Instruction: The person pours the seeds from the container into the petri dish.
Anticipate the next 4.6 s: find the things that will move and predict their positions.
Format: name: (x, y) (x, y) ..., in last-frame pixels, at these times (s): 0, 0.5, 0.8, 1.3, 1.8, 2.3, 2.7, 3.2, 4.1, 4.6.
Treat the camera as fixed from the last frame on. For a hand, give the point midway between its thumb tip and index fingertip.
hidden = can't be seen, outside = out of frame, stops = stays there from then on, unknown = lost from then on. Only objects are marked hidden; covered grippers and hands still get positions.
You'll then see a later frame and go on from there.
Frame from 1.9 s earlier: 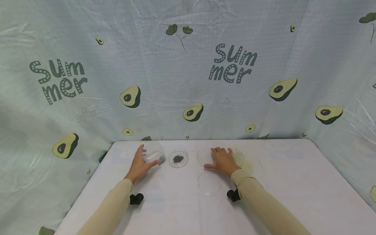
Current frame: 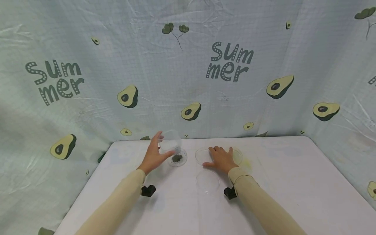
clear plastic cup: (170, 142) (176, 142) (178, 142) (180, 143) (184, 142) (188, 142) (191, 144) (193, 146) (196, 146) (198, 146)
left hand: (166, 141) (172, 141) (173, 141) (176, 142) (180, 142) (184, 143) (187, 144) (190, 145) (195, 145) (196, 145)

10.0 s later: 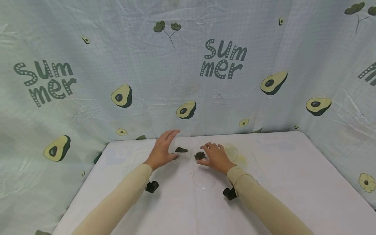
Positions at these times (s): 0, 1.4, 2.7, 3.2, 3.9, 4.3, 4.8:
clear plastic cup: (181, 144) (171, 150) (158, 156) (154, 158) (151, 160) stops
left hand: (176, 143) (166, 150) (154, 154) (151, 157) (147, 158) stops
right hand: (197, 155) (194, 159) (194, 167) (195, 169) (196, 175) (197, 178) (197, 179)

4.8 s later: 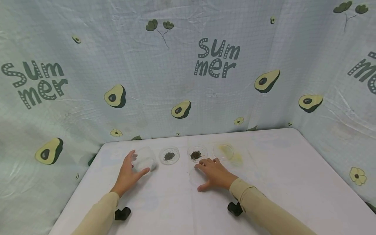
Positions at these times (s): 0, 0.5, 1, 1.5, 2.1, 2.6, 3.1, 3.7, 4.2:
clear petri dish lid: (201, 178) (200, 177) (201, 172) (201, 168) (200, 165) (199, 162) (199, 160) (198, 158) (198, 157)
right hand: (193, 178) (194, 175) (194, 171) (194, 166) (193, 164) (193, 162) (194, 161) (193, 159) (192, 158)

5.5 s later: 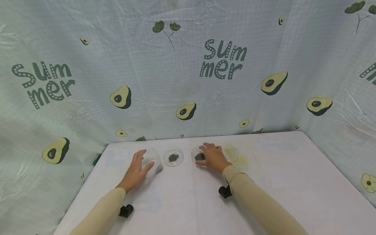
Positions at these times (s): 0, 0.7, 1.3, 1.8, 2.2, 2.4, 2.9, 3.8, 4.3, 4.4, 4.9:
clear plastic cup: (152, 162) (152, 162) (152, 162) (152, 162) (152, 162) (152, 162) (150, 162) (149, 159) (152, 156) (152, 155) (155, 154)
right hand: (195, 155) (196, 155) (200, 155) (205, 153) (209, 153) (212, 153) (217, 152) (220, 152) (223, 151) stops

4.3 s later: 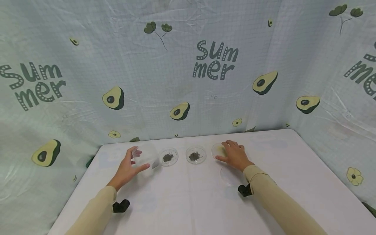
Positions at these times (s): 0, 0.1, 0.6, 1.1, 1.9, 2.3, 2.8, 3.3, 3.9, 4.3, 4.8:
clear plastic cup: (146, 157) (146, 156) (149, 155) (152, 154) (163, 151) (169, 150) (175, 148) (180, 147) (186, 145) (189, 145) (192, 144)
left hand: (141, 155) (142, 155) (145, 153) (147, 154) (158, 151) (165, 149) (170, 146) (176, 145) (182, 144) (185, 143) (188, 142)

